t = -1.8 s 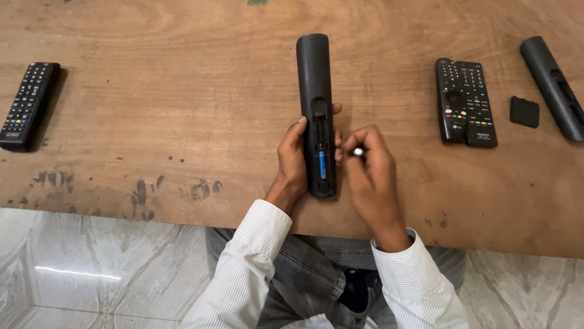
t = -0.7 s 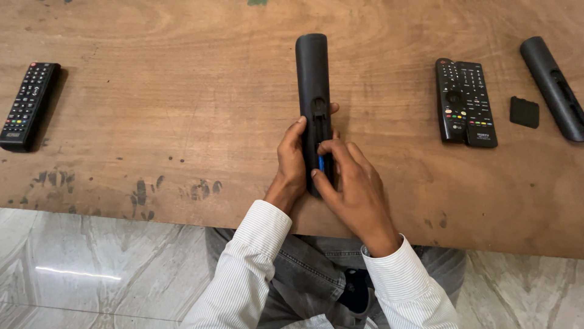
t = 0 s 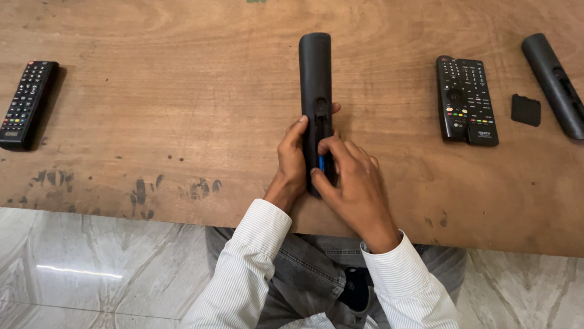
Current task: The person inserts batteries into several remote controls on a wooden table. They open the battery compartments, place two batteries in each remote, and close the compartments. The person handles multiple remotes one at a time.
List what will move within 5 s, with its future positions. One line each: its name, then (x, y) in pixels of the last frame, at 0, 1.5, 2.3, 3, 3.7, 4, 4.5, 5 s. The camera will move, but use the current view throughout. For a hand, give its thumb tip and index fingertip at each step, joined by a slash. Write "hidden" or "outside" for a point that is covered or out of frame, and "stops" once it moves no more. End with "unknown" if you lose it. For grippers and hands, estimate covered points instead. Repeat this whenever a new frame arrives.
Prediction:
long black remote with blue buttons: (318, 114) (314, 116) (315, 116) (321, 116) (304, 116) stops
thin blue AAA battery: (321, 164) (342, 148) (359, 171) (359, 171) (359, 171) (359, 171) (359, 171) (366, 170)
left hand: (303, 117)/(338, 107) (298, 116)/(334, 107) (309, 115)/(313, 102) (296, 126)/(314, 95) (282, 112)/(317, 94) (283, 110)/(320, 92) (288, 116)/(321, 96) (289, 116)/(324, 97)
right hand: (313, 173)/(321, 151) (338, 154)/(342, 142) (333, 147)/(336, 134) (331, 151)/(338, 133) (324, 162)/(324, 136) (318, 165)/(320, 140) (367, 156)/(362, 140) (361, 171)/(361, 160)

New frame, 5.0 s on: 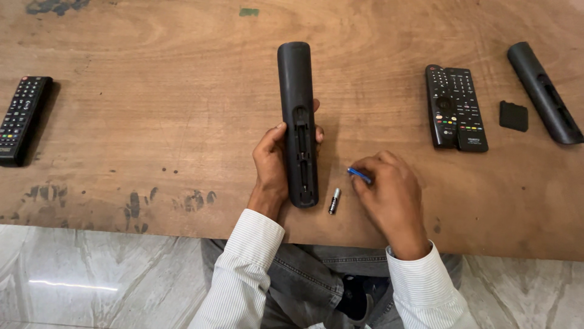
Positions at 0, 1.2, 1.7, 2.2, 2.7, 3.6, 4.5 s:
thin blue AAA battery: (360, 175) (369, 164) (374, 169) (351, 169) (309, 149) (303, 139) (302, 140)
right hand: (354, 176)/(354, 165) (381, 165)/(369, 160) (379, 173)/(439, 147) (362, 173)/(368, 155) (318, 147)/(319, 134) (306, 138)/(303, 118) (304, 138)/(301, 120)

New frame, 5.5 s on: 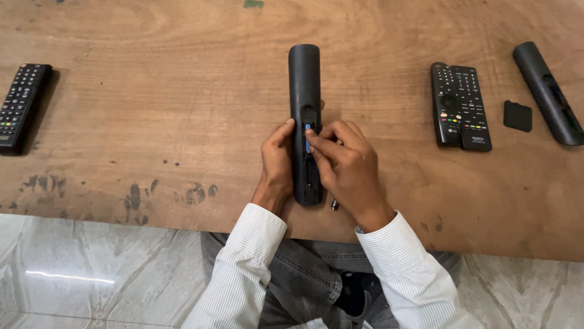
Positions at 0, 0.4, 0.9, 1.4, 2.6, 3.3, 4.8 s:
long black remote with blue buttons: (306, 125) (300, 121) (302, 122) (302, 122) (300, 123) (312, 114) (311, 112)
thin blue AAA battery: (308, 138) (303, 134) (304, 135) (304, 135) (303, 136) (313, 128) (313, 126)
black and silver AAA battery: (335, 203) (335, 203) (338, 196) (348, 173) (373, 161) (353, 170) (314, 163)
left hand: (288, 121)/(315, 106) (282, 119)/(316, 100) (285, 119)/(318, 100) (285, 119)/(317, 99) (283, 119)/(315, 101) (297, 108)/(320, 112) (294, 107)/(318, 110)
right hand: (312, 145)/(304, 130) (344, 174)/(331, 163) (348, 201)/(335, 191) (344, 182)/(350, 168) (382, 165)/(371, 157) (363, 170)/(355, 149) (315, 163)/(313, 145)

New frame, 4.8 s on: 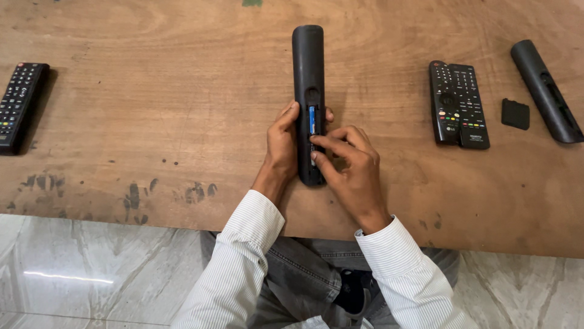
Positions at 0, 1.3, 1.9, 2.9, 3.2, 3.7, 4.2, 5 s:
long black remote with blue buttons: (310, 106) (311, 108) (309, 101) (324, 112) (306, 120) (158, 113) stops
curved black LG remote: (444, 102) (444, 102) (444, 102) (444, 102) (444, 102) (444, 102) (443, 97) (344, 107)
left hand: (293, 102)/(317, 104) (296, 102)/(317, 104) (289, 99)/(317, 90) (330, 143)/(302, 93) (317, 132)/(288, 102) (168, 117)/(144, 104) (193, 127)/(167, 104) (321, 123)/(317, 102)
right hand: (314, 156)/(312, 137) (320, 167)/(311, 145) (299, 178)/(323, 138) (325, 174)/(326, 136) (310, 180)/(315, 150) (314, 170)/(311, 154) (406, 131)/(424, 107) (364, 137)/(360, 118)

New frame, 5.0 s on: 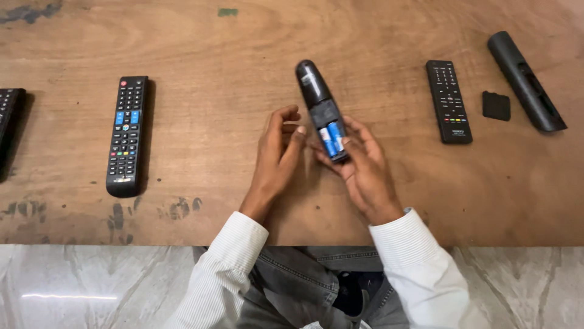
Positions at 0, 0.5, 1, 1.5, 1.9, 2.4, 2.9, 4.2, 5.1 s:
curved black LG remote: (322, 111) (298, 124) (296, 123) (308, 123) (308, 120) (287, 124) (294, 125) (290, 126) (282, 123)
blue and white AA battery: (337, 137) (307, 168) (306, 167) (303, 166) (301, 165) (299, 164) (303, 170) (302, 168) (311, 157)
blue and white AA battery: (327, 142) (297, 171) (297, 168) (294, 168) (291, 168) (288, 168) (293, 171) (293, 167) (289, 168)
left hand: (301, 128)/(297, 107) (278, 120)/(313, 108) (277, 123)/(308, 105) (311, 149)/(301, 91) (310, 138)/(297, 92) (275, 128)/(306, 99) (281, 131)/(317, 102) (278, 132)/(312, 103) (272, 131)/(305, 98)
right hand: (345, 139)/(341, 120) (316, 171)/(320, 137) (290, 180)/(314, 152) (317, 170)/(313, 141) (303, 173)/(311, 144) (290, 177)/(310, 157) (286, 186)/(307, 152) (288, 181)/(304, 154) (307, 161)/(317, 157)

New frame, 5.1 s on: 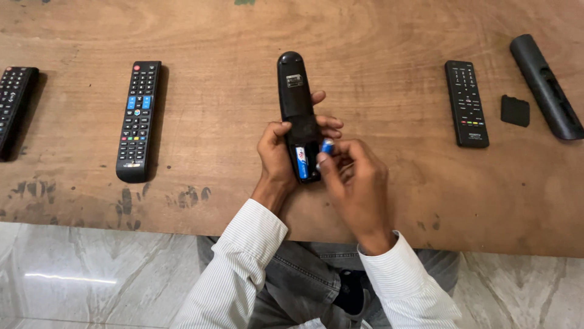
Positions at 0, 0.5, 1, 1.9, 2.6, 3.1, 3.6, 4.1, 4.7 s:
curved black LG remote: (298, 117) (292, 114) (297, 115) (301, 114) (295, 113) (295, 114) (296, 111) (302, 105) (300, 106)
blue and white AA battery: (325, 153) (347, 168) (347, 170) (347, 170) (347, 170) (347, 170) hidden hidden hidden
blue and white AA battery: (301, 163) (302, 160) (304, 160) (304, 161) (357, 148) (360, 159) stops
left hand: (286, 124)/(321, 93) (282, 123)/(313, 90) (286, 122)/(318, 91) (287, 108)/(322, 94) (279, 105)/(314, 88) (279, 106)/(315, 90) (278, 117)/(317, 86) (273, 113)/(293, 91) (269, 111)/(296, 94)
right hand: (321, 156)/(331, 153) (339, 167)/(356, 168) (325, 163)/(343, 151) (299, 168)/(315, 163) (358, 153)/(368, 143) (356, 159)/(369, 164) (310, 168)/(326, 148) (315, 153)/(323, 128) (309, 155)/(319, 129)

